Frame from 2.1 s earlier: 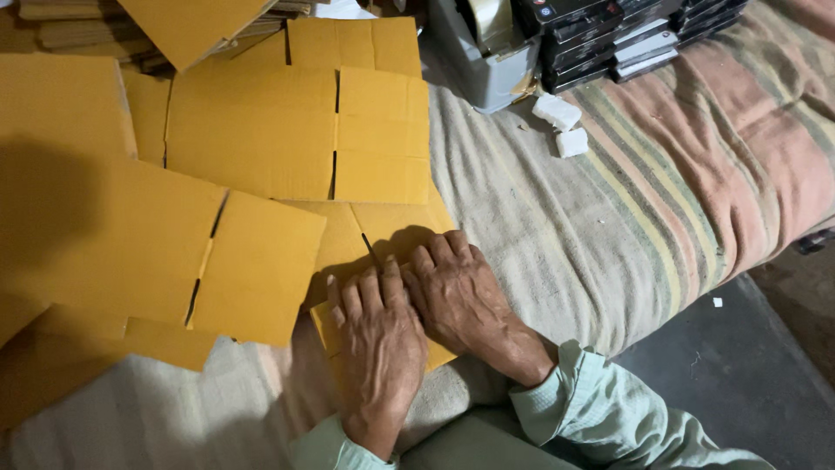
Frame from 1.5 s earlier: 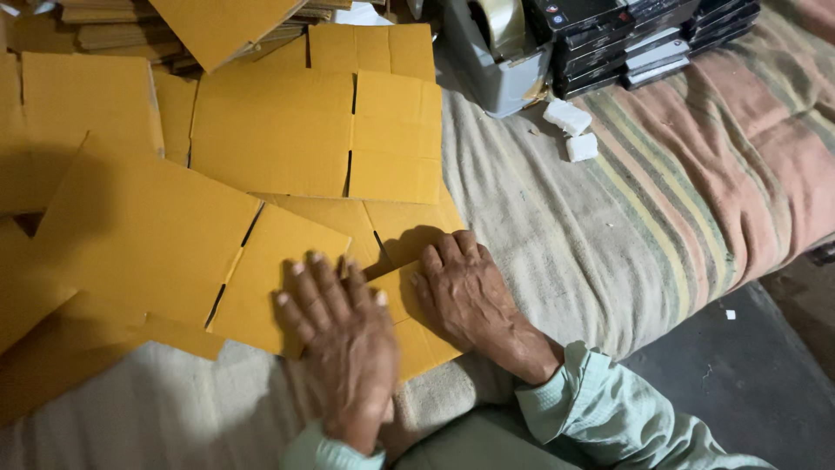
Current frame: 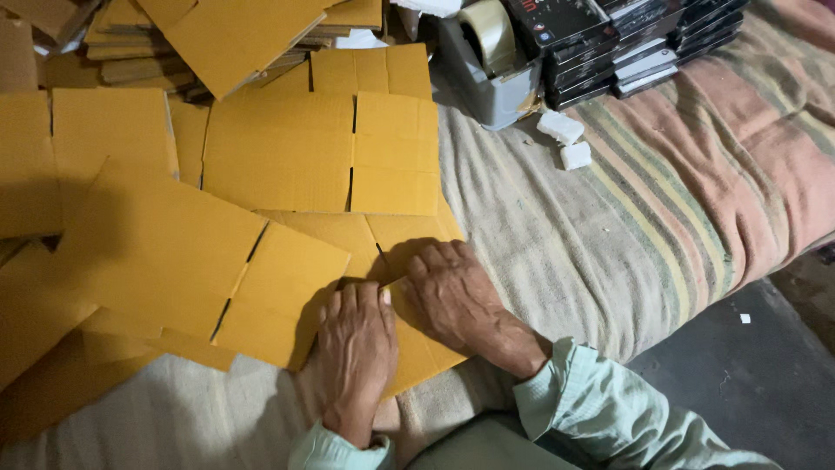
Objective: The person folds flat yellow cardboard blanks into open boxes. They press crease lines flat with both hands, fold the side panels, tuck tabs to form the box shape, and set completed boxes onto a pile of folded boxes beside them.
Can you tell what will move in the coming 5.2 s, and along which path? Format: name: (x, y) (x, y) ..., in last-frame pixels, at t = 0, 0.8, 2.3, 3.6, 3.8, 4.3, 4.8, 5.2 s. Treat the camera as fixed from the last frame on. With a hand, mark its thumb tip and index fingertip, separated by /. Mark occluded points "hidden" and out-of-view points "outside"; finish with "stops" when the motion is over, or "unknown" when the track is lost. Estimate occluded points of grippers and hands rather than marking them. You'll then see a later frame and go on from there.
left hand: (385, 295)/(374, 289) (403, 386)/(356, 336) (423, 388)/(372, 311) (434, 375)/(360, 311) (443, 334)/(379, 277) (395, 296)/(377, 299) (377, 315)/(340, 297) (382, 354)/(323, 330)
right hand: (406, 288)/(417, 271) (460, 361)/(453, 279) (445, 349)/(419, 297) (437, 313)/(447, 253) (406, 321)/(397, 261) (407, 299)/(425, 276) (438, 278)/(450, 239) (449, 314)/(482, 252)

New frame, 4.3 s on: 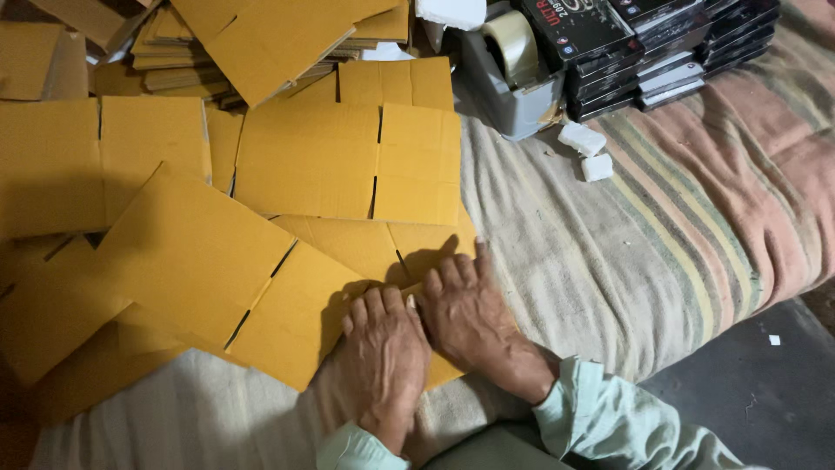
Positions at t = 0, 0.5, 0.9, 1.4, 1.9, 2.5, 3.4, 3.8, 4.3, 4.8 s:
folded yellow cardboard box: (428, 337) (428, 338) (432, 346) (440, 322) (442, 343) (450, 345) (444, 355) stops
left hand: (411, 301)/(394, 304) (393, 319)/(358, 301) (396, 359)/(339, 332) (401, 362)/(343, 325) (411, 387)/(394, 356) (400, 331)/(388, 309) (399, 337)/(382, 320) (402, 329)/(390, 307) (432, 352)/(398, 308) (420, 335)/(397, 301)
right hand: (423, 305)/(441, 283) (454, 285)/(467, 247) (465, 322)/(499, 261) (506, 331)/(496, 258) (501, 346)/(497, 295) (413, 357)/(406, 301) (474, 306)/(469, 268) (474, 301)/(466, 268) (451, 316)/(448, 276) (441, 319)/(438, 285)

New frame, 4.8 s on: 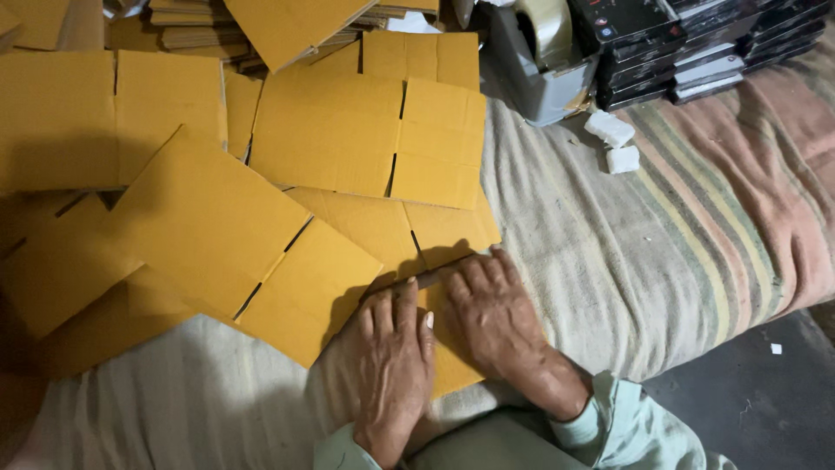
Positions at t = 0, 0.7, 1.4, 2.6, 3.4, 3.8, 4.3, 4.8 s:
left hand: (428, 318)/(406, 282) (424, 311)/(408, 285) (436, 312)/(419, 293) (436, 311)/(420, 290) (445, 307)/(427, 285) (433, 312)/(418, 289) (436, 310)/(430, 302) (428, 294)/(413, 299)
right hand: (449, 304)/(449, 269) (455, 295)/(467, 282) (443, 310)/(451, 288) (445, 306)/(451, 280) (451, 300)/(462, 278) (461, 299)/(468, 277) (437, 310)/(448, 295) (461, 281)/(478, 269)

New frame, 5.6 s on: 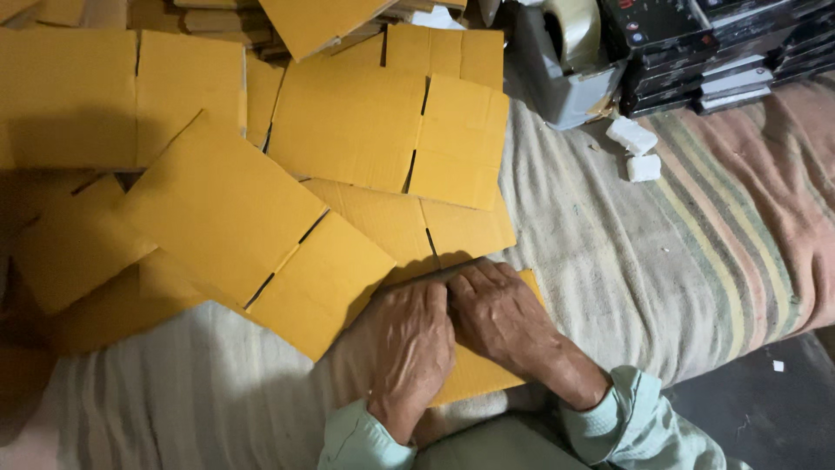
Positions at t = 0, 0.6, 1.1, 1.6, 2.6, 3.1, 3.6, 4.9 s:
left hand: (448, 315)/(442, 302) (445, 310)/(436, 307) (445, 311)/(436, 306) (447, 308)/(437, 301) (448, 301)/(434, 309) (449, 298)/(429, 304) (450, 310)/(438, 276) (461, 401)/(442, 310)
right hand: (452, 314)/(456, 292) (449, 312)/(458, 295) (450, 314)/(454, 292) (449, 309)/(461, 298) (452, 302)/(464, 287) (456, 303)/(473, 300) (465, 296)/(473, 285) (479, 367)/(461, 303)

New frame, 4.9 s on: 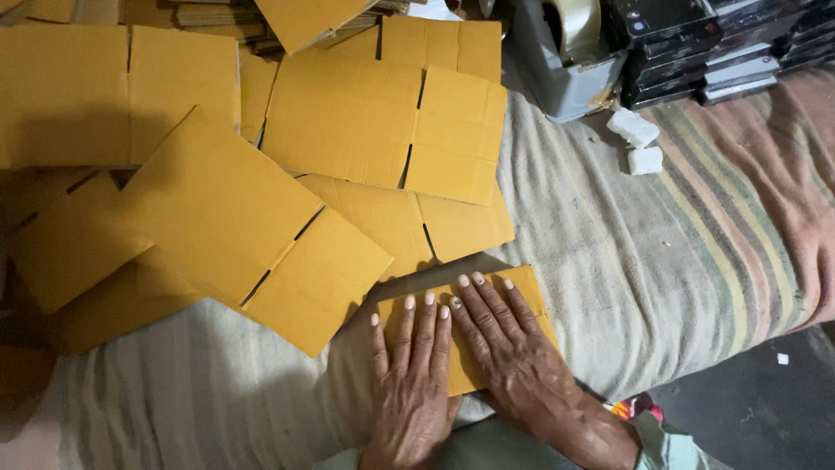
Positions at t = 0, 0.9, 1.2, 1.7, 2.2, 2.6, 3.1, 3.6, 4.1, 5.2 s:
left hand: (461, 397)/(441, 306) (453, 404)/(414, 319) (481, 402)/(441, 310) (488, 404)/(428, 310) (466, 365)/(410, 297) (416, 346)/(381, 293) (418, 330)/(392, 281) (422, 316)/(401, 279) (442, 301)/(425, 297) (439, 297)/(424, 294)
right hand: (478, 363)/(460, 298) (511, 385)/(495, 290) (476, 372)/(461, 304) (492, 367)/(478, 295) (473, 356)/(498, 278) (509, 311)/(531, 250) (490, 310)/(495, 255) (478, 303)/(478, 255) (453, 303)/(468, 285) (482, 291)/(489, 270)

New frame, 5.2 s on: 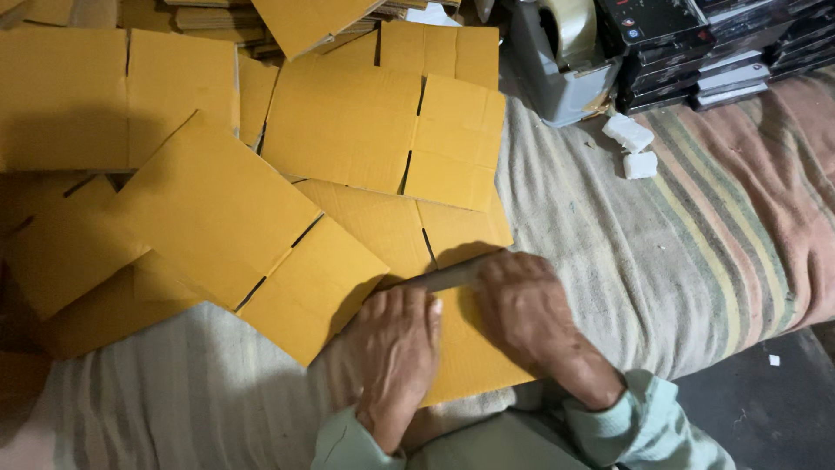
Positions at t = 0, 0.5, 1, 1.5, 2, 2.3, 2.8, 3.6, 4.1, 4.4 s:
folded yellow cardboard box: (459, 343) (463, 356) (461, 337) (460, 340) (460, 340) (458, 341) (459, 336) (448, 314) stops
left hand: (437, 300)/(422, 297) (426, 359)/(356, 308) (414, 388)/(350, 319) (420, 429)/(406, 359) (364, 431)/(333, 351) (386, 409)/(352, 340) (459, 320)/(433, 272) (421, 304)/(397, 263) (427, 277)/(415, 278) (430, 276)/(422, 273)
right hand: (479, 294)/(486, 273) (500, 329)/(537, 258) (508, 365)/(529, 262) (517, 355)/(513, 319) (360, 394)/(346, 323) (438, 322)/(453, 260) (421, 351)/(416, 282) (479, 279)/(487, 227) (437, 287)/(452, 271) (438, 283)/(449, 267)

